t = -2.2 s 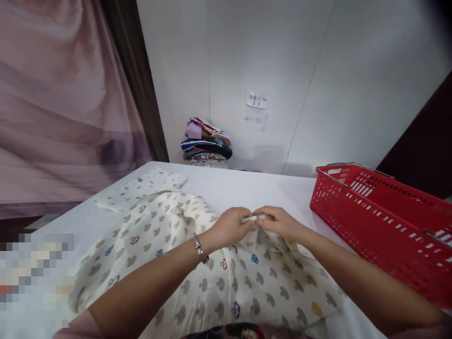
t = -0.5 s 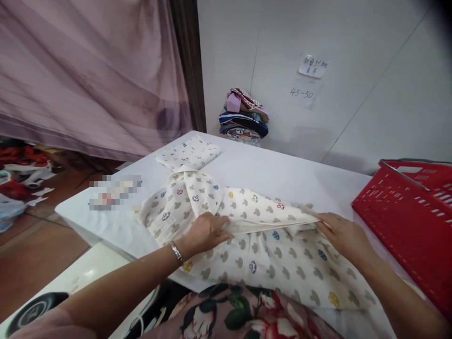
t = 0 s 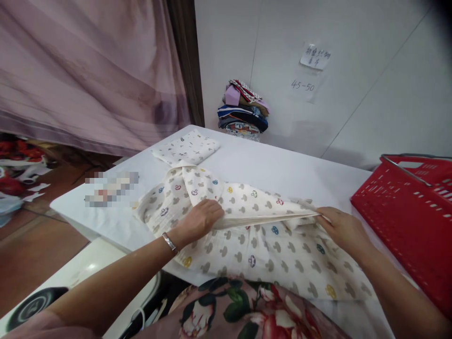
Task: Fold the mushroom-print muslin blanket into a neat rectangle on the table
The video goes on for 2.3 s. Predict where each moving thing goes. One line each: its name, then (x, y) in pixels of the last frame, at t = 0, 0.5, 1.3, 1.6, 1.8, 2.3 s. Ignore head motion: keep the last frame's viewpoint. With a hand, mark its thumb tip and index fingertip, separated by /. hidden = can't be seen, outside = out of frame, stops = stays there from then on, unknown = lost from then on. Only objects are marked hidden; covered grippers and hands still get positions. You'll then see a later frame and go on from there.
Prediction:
cream mushroom-print muslin blanket: (249, 235) (247, 234) (245, 231) (243, 231) stops
left hand: (216, 215)/(219, 219) (214, 227)/(227, 223) (231, 235)/(240, 233) (235, 237)/(241, 233) (234, 235)/(241, 232) (215, 198)/(227, 191)
right hand: (318, 217)/(315, 214) (317, 213)/(314, 210) (315, 211)/(309, 208) stops

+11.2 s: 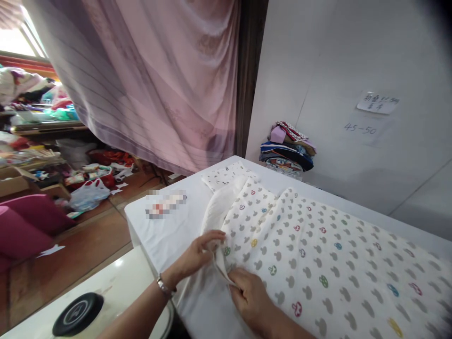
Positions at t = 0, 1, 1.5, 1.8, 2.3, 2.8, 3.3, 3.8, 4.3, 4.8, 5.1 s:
cream mushroom-print muslin blanket: (318, 259) (318, 261) (320, 261) (313, 258) (311, 254) (312, 259) (309, 263) (325, 284) (336, 287) (331, 284) (333, 284)
left hand: (212, 252)/(226, 239) (250, 206)/(249, 205) (235, 186)/(237, 187) (210, 199)/(207, 198) (216, 209)/(212, 209) (211, 194)/(213, 193) (193, 218)/(188, 218) (225, 224)/(222, 213) (241, 255)/(236, 234) (231, 246)/(228, 240) (228, 249)/(231, 233)
right hand: (234, 287)/(231, 294) (228, 297)/(226, 297) (228, 298)/(227, 298) (230, 297)/(227, 299) (231, 295)/(230, 302) (232, 293)/(228, 300) (226, 304)/(224, 305) (238, 261)/(234, 248) (245, 249)/(243, 243) (237, 251)/(240, 253) (232, 250)/(238, 252)

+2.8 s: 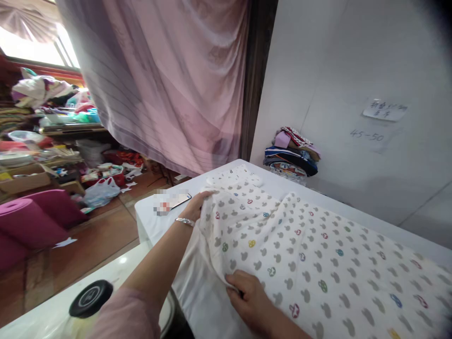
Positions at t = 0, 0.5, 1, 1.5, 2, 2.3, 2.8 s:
cream mushroom-print muslin blanket: (311, 262) (308, 266) (320, 285) (332, 288) (326, 285) (328, 285) (320, 283)
left hand: (214, 195)/(216, 194) (197, 217)/(192, 217) (226, 222)/(224, 212) (241, 253)/(237, 233) (232, 245)/(229, 239) (228, 247)/(232, 232) (227, 254)/(224, 229)
right hand: (231, 291)/(227, 297) (225, 301)/(222, 302) (237, 259)/(234, 247) (244, 248)/(243, 243) (237, 249)/(240, 252) (232, 248)/(238, 250) (229, 252)/(226, 241)

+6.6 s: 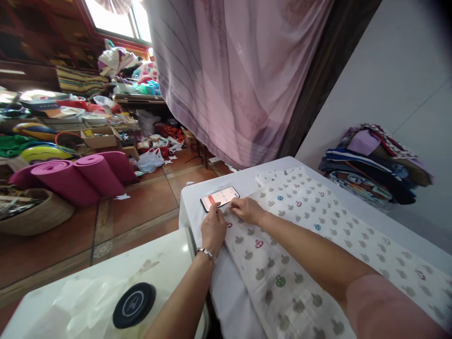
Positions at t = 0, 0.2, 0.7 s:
cream mushroom-print muslin blanket: (321, 235) (321, 236) (331, 244)

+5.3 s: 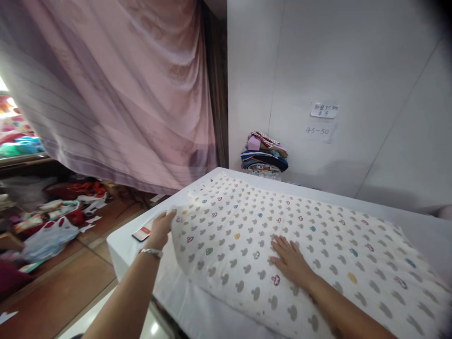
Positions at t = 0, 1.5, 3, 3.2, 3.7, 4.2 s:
cream mushroom-print muslin blanket: (290, 245) (348, 265) (338, 259) (336, 258) (344, 267) (294, 259)
left hand: (178, 210)/(178, 215) (321, 313)/(321, 306) (326, 337)/outside outside (275, 306)/(293, 311) (222, 227)/(228, 226)
right hand: (271, 257)/(270, 241) outside outside outside outside outside/(356, 324)

